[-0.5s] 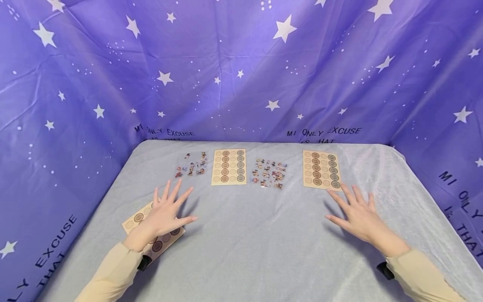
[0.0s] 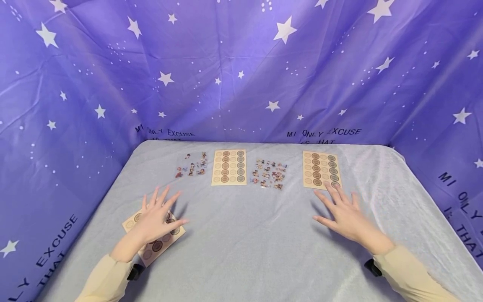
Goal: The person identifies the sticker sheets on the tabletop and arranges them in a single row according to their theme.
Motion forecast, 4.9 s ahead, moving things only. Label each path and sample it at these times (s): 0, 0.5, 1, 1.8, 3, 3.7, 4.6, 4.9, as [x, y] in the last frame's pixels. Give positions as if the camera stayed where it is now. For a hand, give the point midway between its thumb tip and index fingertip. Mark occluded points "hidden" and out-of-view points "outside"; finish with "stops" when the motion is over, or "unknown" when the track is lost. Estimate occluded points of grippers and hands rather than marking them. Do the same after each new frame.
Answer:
left hand: [185, 207] [168, 209] [156, 210] [137, 215] [131, 224] [134, 230] [136, 227] [142, 217]
right hand: [319, 204] [297, 205] [273, 205] [241, 204] [199, 208] [182, 215] [182, 221] [183, 219]

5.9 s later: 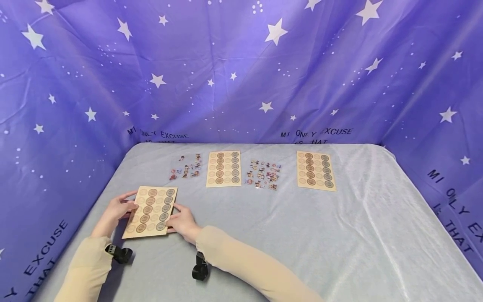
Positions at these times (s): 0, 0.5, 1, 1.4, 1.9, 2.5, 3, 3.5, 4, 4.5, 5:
left hand: [138, 200] [136, 202] [134, 205] [134, 206] [144, 196] [169, 189] [189, 185] [199, 182] [205, 176] [209, 175] [209, 177]
right hand: [171, 215] [168, 219] [167, 219] [168, 219] [184, 210] [206, 194] [225, 180] [238, 167] [241, 163] stops

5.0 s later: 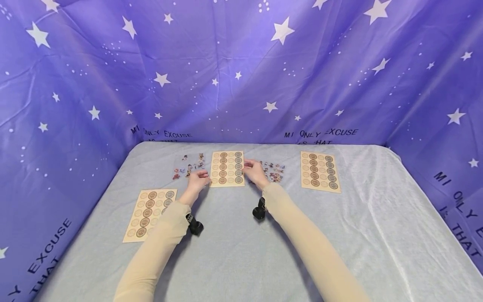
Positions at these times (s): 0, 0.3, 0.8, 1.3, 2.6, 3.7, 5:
tan sheet of round stickers: [227, 169] [227, 169] [228, 170] [227, 170] [219, 177] [206, 194] [195, 209]
left hand: [212, 177] [214, 178] [214, 178] [213, 175] [202, 182] [189, 199] [175, 214]
right hand: [245, 165] [244, 164] [246, 167] [245, 168] [239, 175] [228, 192] [218, 206]

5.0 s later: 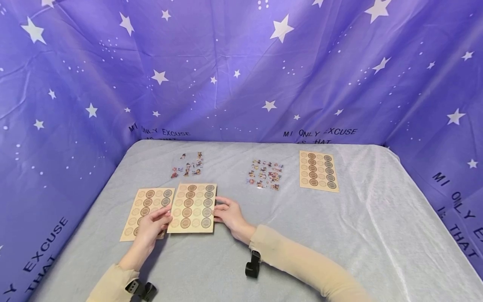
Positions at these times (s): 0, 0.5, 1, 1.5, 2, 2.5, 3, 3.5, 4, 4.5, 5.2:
left hand: [172, 213] [172, 214] [172, 217] [172, 220] [172, 221] [176, 213] [193, 207] [210, 201] [231, 194] [252, 190] [280, 184]
right hand: [216, 206] [215, 208] [214, 211] [213, 214] [213, 215] [220, 218] [236, 211] [253, 203] [276, 195] [301, 188] [323, 178]

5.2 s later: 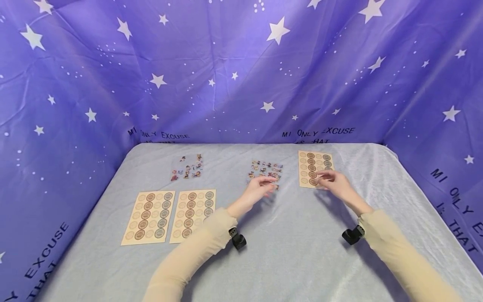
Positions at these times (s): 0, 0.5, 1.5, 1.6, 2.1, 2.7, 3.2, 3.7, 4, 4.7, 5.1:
tan sheet of round stickers: [318, 170] [318, 170] [318, 170] [318, 170] [318, 170] [317, 171] [317, 172] [317, 174] [315, 174] [312, 177] [308, 179]
left hand: [279, 184] [294, 183] [303, 179] [303, 178] [304, 177] [304, 179] [305, 178] [304, 177] [303, 178] [297, 182] [294, 184]
right hand: [322, 177] [330, 171] [339, 164] [338, 164] [339, 163] [338, 166] [339, 168] [338, 170] [338, 171] [335, 173] [329, 173]

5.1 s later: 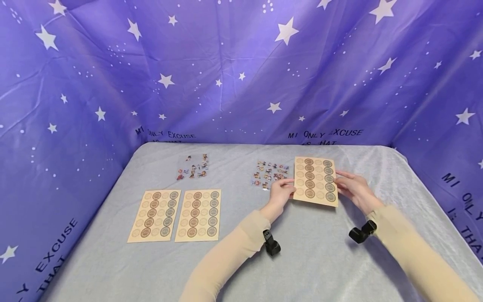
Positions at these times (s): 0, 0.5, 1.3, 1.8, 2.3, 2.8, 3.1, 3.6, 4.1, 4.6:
tan sheet of round stickers: [315, 180] [308, 183] [292, 190] [282, 195] [272, 200] [263, 205] [258, 208] [248, 211] [244, 213] [242, 214]
left hand: [300, 186] [292, 188] [275, 196] [265, 202] [255, 207] [245, 214] [239, 216] [230, 219] [226, 220] [225, 221]
right hand: [336, 175] [333, 178] [318, 185] [307, 189] [297, 193] [287, 199] [281, 202] [271, 205] [267, 207] [265, 209]

